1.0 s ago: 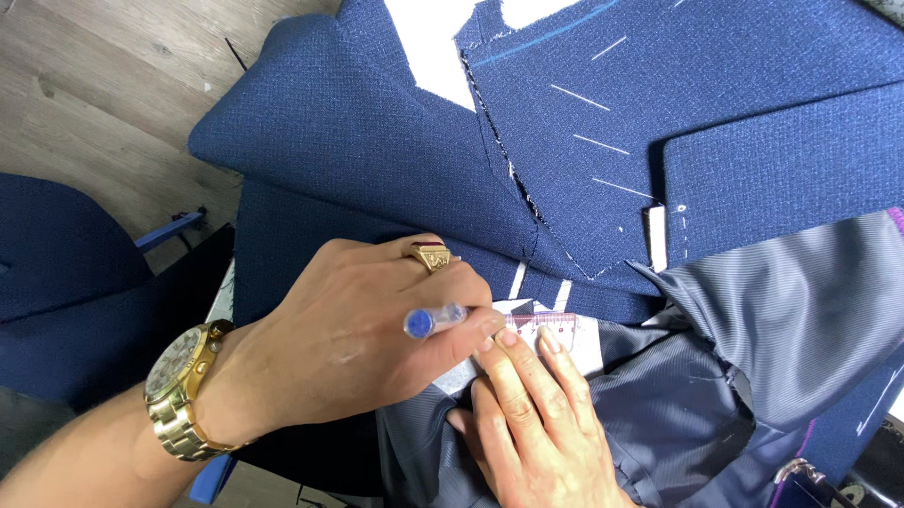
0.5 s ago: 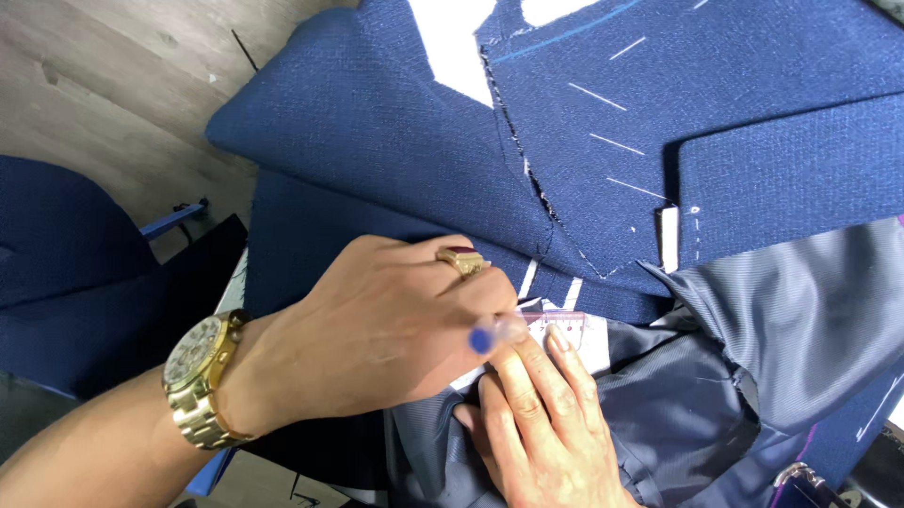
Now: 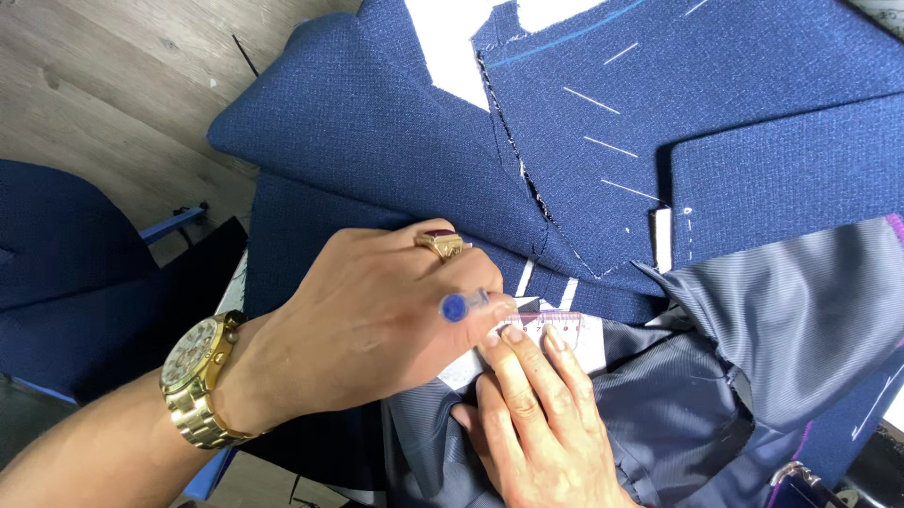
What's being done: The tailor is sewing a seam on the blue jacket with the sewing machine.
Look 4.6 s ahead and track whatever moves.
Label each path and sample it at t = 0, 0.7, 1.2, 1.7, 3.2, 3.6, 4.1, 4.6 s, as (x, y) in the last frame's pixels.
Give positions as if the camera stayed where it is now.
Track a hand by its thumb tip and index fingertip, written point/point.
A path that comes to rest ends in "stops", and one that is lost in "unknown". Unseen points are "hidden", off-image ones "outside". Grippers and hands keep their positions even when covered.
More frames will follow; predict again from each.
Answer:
clear pen with blue end: (469, 303) (493, 310) (497, 320) (495, 335) hidden outside hidden hidden
left hand: (512, 320)/(485, 323) (502, 322)/(470, 323) (497, 320)/(463, 322) (502, 318)/(477, 326) (410, 482)/(417, 476) outside outside (477, 507)/(480, 460)
right hand: (456, 417)/(478, 380) (456, 420)/(479, 382) (456, 420)/(478, 379) (458, 420)/(480, 380) outside outside outside outside

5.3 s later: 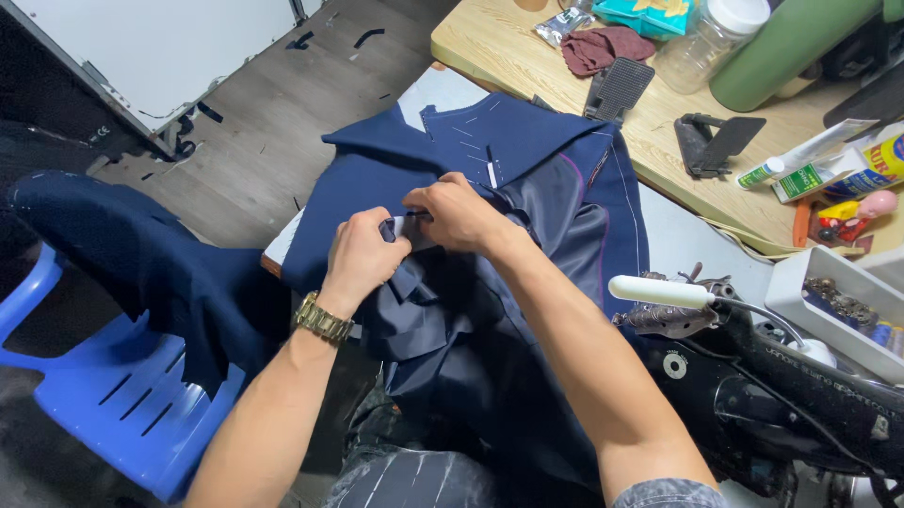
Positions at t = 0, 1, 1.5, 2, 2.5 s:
blue jacket with gray lining: (473, 268) (259, 467) (245, 469) (302, 502) (328, 432)
left hand: (398, 249)/(390, 251) outside/(90, 426) unknown
right hand: (426, 233)/(412, 219) (321, 503)/(384, 469) outside outside outside

